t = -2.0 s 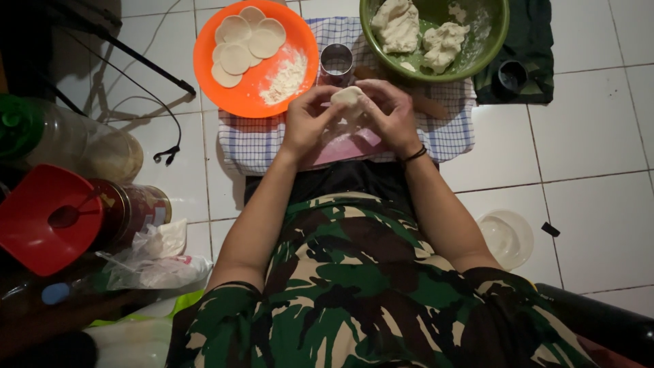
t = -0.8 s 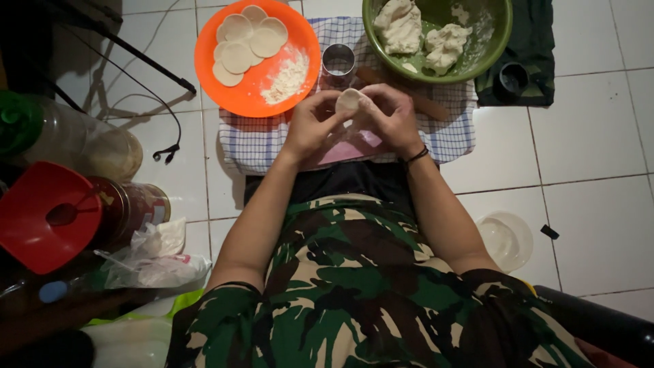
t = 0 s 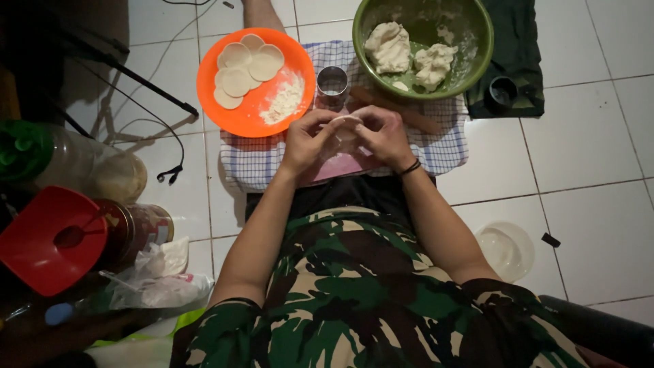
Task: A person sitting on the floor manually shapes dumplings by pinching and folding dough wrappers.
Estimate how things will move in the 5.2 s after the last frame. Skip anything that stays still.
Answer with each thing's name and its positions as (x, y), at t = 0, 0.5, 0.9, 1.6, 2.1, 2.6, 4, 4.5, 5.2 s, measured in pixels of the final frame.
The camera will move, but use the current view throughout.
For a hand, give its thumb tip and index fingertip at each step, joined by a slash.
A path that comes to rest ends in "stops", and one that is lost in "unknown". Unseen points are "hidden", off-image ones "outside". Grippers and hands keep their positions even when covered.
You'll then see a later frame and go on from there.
right hand: (352, 127)/(350, 120) (349, 129)/(349, 128) (347, 132)/(347, 126) (350, 122)/(349, 117) (349, 122)/(348, 120) (347, 123)/(346, 120) (349, 122)/(350, 122) (356, 122)/(351, 111) (357, 114)/(350, 109)

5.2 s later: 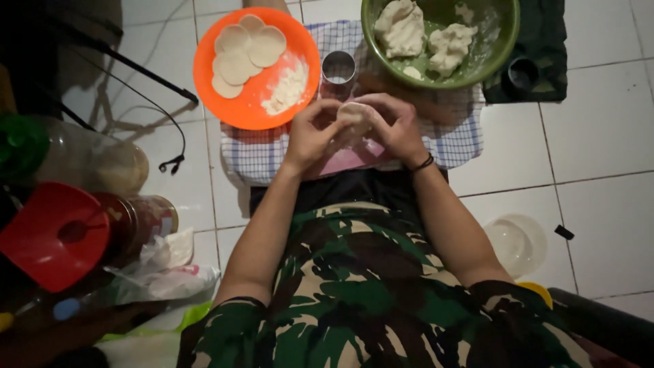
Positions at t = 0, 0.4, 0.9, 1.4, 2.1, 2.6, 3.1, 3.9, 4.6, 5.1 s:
round white dough wrapper: (354, 114) (355, 121) (358, 123) (358, 115) (356, 114) (360, 119) (362, 120) (364, 109) (348, 91) (352, 103)
left hand: (351, 120)/(343, 105) (358, 124)/(349, 99) (358, 126)/(350, 96) (354, 121)/(348, 103) (347, 114)/(344, 109) (354, 125)/(350, 112) (358, 119)/(356, 116) (363, 113)/(362, 109) (346, 90)/(347, 90) (350, 103)/(347, 103)
right hand: (363, 109)/(355, 103) (363, 112)/(359, 113) (363, 115)/(361, 114) (361, 117)/(361, 113) (358, 114)/(355, 108) (367, 107)/(363, 105) (365, 118)/(364, 114) (363, 109)/(362, 102) (353, 91)/(352, 87) (355, 100)/(354, 98)

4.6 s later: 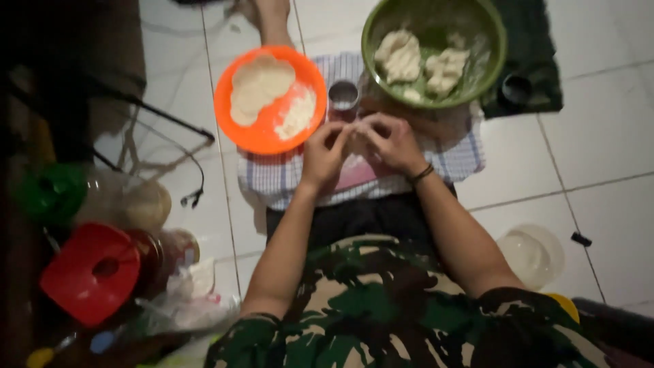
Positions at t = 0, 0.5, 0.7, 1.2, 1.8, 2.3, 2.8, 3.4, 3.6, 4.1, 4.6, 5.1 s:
round white dough wrapper: (355, 131) (359, 141) (358, 142) (353, 146) (358, 149) (356, 149) (358, 150) (356, 148) (357, 150) (356, 150) (361, 148) (362, 150)
left hand: (352, 130)/(353, 129) (357, 142)/(355, 141) (351, 138)/(352, 138) (354, 145)/(352, 142) (352, 141)/(351, 140) (353, 145)/(354, 145) (348, 142)/(349, 143) (351, 144)/(350, 141) (349, 142)/(349, 141) (352, 147)/(351, 144) (361, 155)/(358, 149) (362, 155)/(357, 147)
right hand: (359, 131)/(358, 127) (362, 139)/(360, 136) (357, 143)/(355, 140) (356, 148)/(355, 144) (356, 149)/(355, 144) (354, 151)/(354, 149) (358, 149)/(355, 146) (362, 147)/(360, 145) (357, 151)/(355, 148) (358, 150)/(354, 141) (367, 142)/(365, 143) (367, 145)/(363, 147)

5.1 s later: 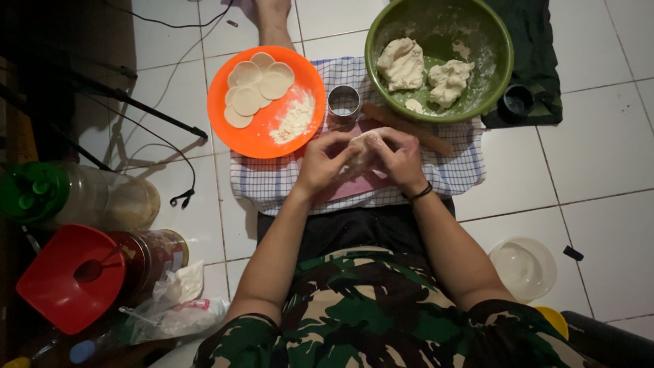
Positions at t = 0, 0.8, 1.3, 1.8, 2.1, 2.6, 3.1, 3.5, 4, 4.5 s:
round white dough wrapper: (365, 142) (364, 137) (357, 130) (359, 133) (358, 133) (356, 136) (353, 135) (353, 139) (363, 134) (358, 132)
left hand: (364, 148)/(360, 139) (352, 139)/(351, 124) (349, 137)/(340, 118) (353, 139)/(348, 131) (353, 136)/(347, 134) (353, 137)/(343, 126) (348, 134)/(343, 126) (356, 141)/(352, 135) stops
right hand: (369, 138)/(365, 139) (365, 135)/(366, 126) (354, 157)/(362, 118) (359, 142)/(358, 126) (361, 139)/(360, 128) (363, 144)/(359, 138) (361, 141)/(361, 128) (358, 144)/(357, 135) (369, 133)/(365, 127) (357, 141)/(362, 127)

